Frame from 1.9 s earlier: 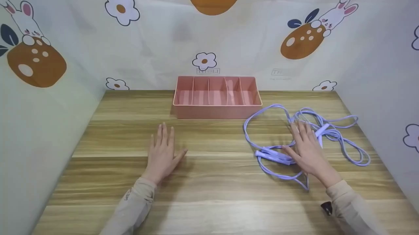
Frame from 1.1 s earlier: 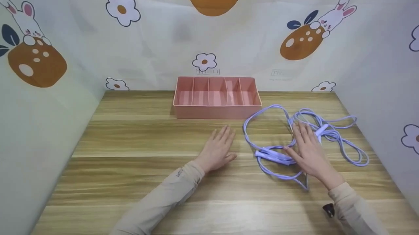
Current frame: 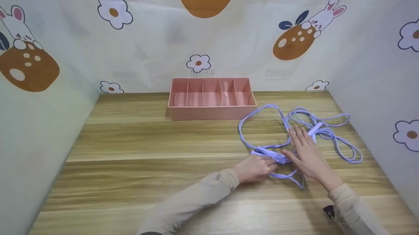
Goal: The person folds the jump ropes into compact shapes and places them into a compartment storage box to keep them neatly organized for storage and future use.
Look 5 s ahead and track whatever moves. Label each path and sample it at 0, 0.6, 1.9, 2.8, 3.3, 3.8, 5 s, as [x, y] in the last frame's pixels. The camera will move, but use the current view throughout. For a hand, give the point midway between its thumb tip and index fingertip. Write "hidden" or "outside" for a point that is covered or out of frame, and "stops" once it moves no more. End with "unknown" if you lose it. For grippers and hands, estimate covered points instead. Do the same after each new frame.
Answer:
lavender jump rope: [271, 155] [277, 155] [277, 156] [276, 160] [268, 153] [261, 134] [247, 136]
left hand: [269, 171] [272, 164] [268, 159] [266, 162] [256, 153] [253, 137] [246, 145]
right hand: [285, 141] [286, 141] [285, 141] [285, 138] [283, 134] [279, 131] [263, 129]

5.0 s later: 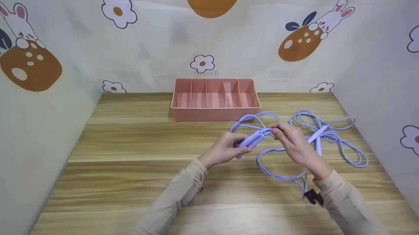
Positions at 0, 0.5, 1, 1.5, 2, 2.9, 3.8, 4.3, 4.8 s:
lavender jump rope: [253, 140] [250, 130] [247, 120] [243, 116] [236, 111] [223, 110] [253, 148] [260, 155] [253, 138]
left hand: [251, 148] [251, 137] [249, 125] [246, 118] [237, 112] [224, 114] [245, 146] [248, 153] [245, 137]
right hand: [268, 132] [269, 120] [268, 123] [259, 128] [253, 130] [242, 148] [251, 148] [257, 143] [252, 135]

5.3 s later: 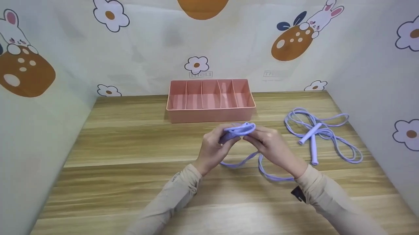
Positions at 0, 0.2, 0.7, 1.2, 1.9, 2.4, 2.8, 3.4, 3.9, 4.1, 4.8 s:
lavender jump rope: [238, 131] [235, 129] [228, 125] [221, 119] [197, 97] [223, 112] [238, 133] [255, 161] [261, 169] [255, 156] [243, 129]
left hand: [235, 135] [233, 133] [226, 128] [218, 123] [196, 99] [211, 112] [226, 129] [244, 155] [252, 165] [247, 151] [235, 132]
right hand: [240, 137] [240, 139] [239, 143] [239, 146] [243, 159] [245, 167] [248, 156] [263, 127] [261, 118] [259, 123] [252, 140]

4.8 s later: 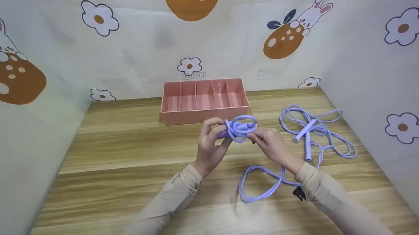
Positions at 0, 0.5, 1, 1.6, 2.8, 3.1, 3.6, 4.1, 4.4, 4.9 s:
lavender jump rope: [237, 129] [226, 118] [226, 122] [232, 136] [244, 163] [247, 169] [250, 161] [246, 148] [232, 132] [212, 114]
left hand: [229, 132] [219, 122] [220, 124] [222, 136] [233, 160] [238, 166] [240, 159] [234, 146] [224, 133] [210, 119]
right hand: [246, 139] [236, 145] [233, 154] [238, 155] [244, 153] [247, 151] [246, 140] [238, 143] [232, 148] [226, 151]

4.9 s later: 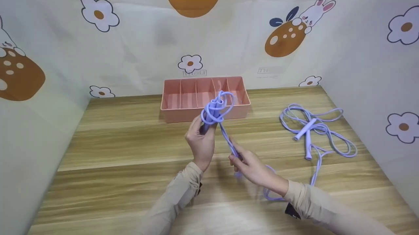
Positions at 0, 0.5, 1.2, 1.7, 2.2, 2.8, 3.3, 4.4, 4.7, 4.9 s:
lavender jump rope: [213, 112] [198, 105] [216, 117] [226, 133] [240, 156] [248, 174] [250, 166] [241, 138] [234, 126] [232, 124]
left hand: [210, 117] [196, 110] [207, 121] [216, 135] [231, 153] [239, 170] [239, 162] [229, 137] [223, 128] [222, 125]
right hand: [226, 150] [225, 162] [231, 165] [241, 148] [247, 136] [256, 128] [246, 132] [240, 143] [232, 148] [232, 148]

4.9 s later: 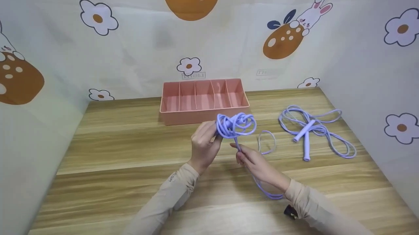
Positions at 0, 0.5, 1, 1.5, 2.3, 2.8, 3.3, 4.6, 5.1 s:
lavender jump rope: [230, 126] [222, 119] [217, 117] [223, 123] [247, 162] [246, 175] [254, 188] [212, 114] [207, 113]
left hand: [221, 128] [212, 122] [208, 122] [214, 127] [235, 160] [234, 172] [242, 183] [204, 121] [200, 118]
right hand: [231, 150] [235, 158] [243, 158] [246, 155] [255, 138] [253, 144] [248, 138] [234, 151] [241, 157]

